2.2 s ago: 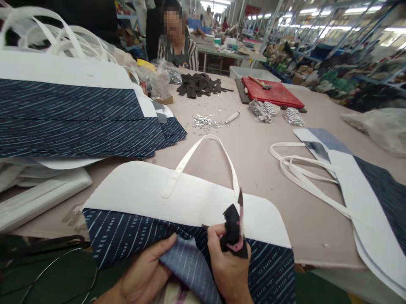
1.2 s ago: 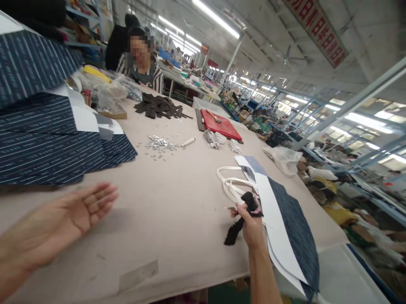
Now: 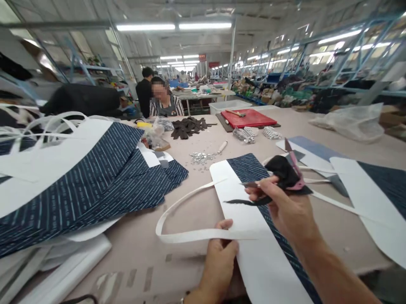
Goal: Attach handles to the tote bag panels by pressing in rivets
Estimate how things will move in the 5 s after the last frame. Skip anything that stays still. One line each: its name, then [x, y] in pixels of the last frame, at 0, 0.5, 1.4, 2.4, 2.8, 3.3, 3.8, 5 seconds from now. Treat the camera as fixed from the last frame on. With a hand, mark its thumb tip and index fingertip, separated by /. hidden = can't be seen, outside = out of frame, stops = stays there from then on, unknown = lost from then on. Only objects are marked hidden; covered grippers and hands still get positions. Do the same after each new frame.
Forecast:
navy and white tote panel with handle: [263, 226] [231, 236] [220, 273] [229, 247] [216, 262] [213, 268] [211, 270] [210, 274]
pink snips with black cloth: [287, 173] [275, 215] [290, 233] [282, 244] [280, 236] [269, 264] [267, 268] [265, 267]
left hand: [240, 243]/[229, 220] [190, 216]/[196, 197] [161, 255]/[158, 243] [211, 242]/[212, 241] [200, 271]/[208, 261] [204, 289]/[209, 277] [201, 289]/[214, 283] [198, 293]/[209, 274]
right hand: [259, 180]/[263, 186] [258, 218]/[259, 223] [267, 236]/[266, 243] [259, 246]/[259, 258] [257, 240]/[256, 248] [247, 271]/[245, 286] [245, 276]/[244, 294] [244, 277]/[243, 292]

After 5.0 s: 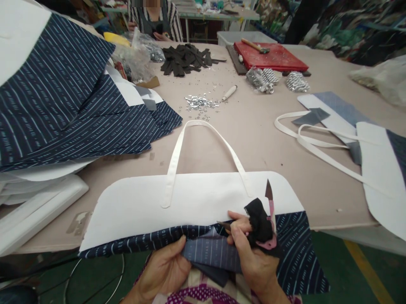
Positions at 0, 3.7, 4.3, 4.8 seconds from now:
navy and white tote panel with handle: [200, 225] [96, 116] stops
navy and white tote panel with handle: [385, 173] [227, 210] [233, 201] [218, 197]
pink snips with black cloth: [260, 221] [285, 202] [279, 194] [291, 194]
left hand: [186, 233]/[198, 219] [175, 204]/[176, 194] [215, 191]/[210, 184] [216, 196]/[221, 199]
right hand: [235, 227]/[232, 239] [256, 201]/[253, 207] [254, 199]/[250, 207] [265, 196]/[261, 204]

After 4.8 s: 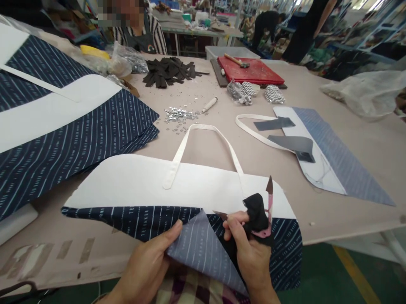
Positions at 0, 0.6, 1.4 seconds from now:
pink snips with black cloth: [258, 215] [250, 218] [245, 218]
right hand: [233, 218]/[229, 226] [224, 221]/[218, 232] [220, 220]/[214, 231]

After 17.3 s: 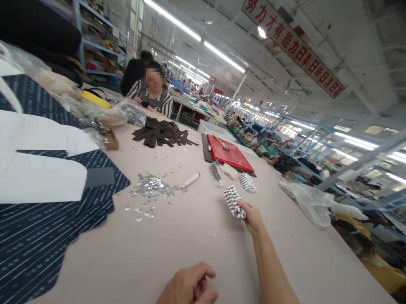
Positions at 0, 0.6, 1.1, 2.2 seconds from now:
pack of silver and white rivets: [234, 203] [125, 303] outside [140, 284]
white-handled awl: [192, 179] [192, 179] [192, 179] [197, 172]
left hand: [215, 285]/[215, 269] [118, 267]/[137, 262] [124, 284]/[127, 296] [134, 256]/[143, 257]
right hand: [236, 199]/[234, 201] [138, 302]/[143, 282] [149, 283]/[142, 293] [191, 181]/[194, 179]

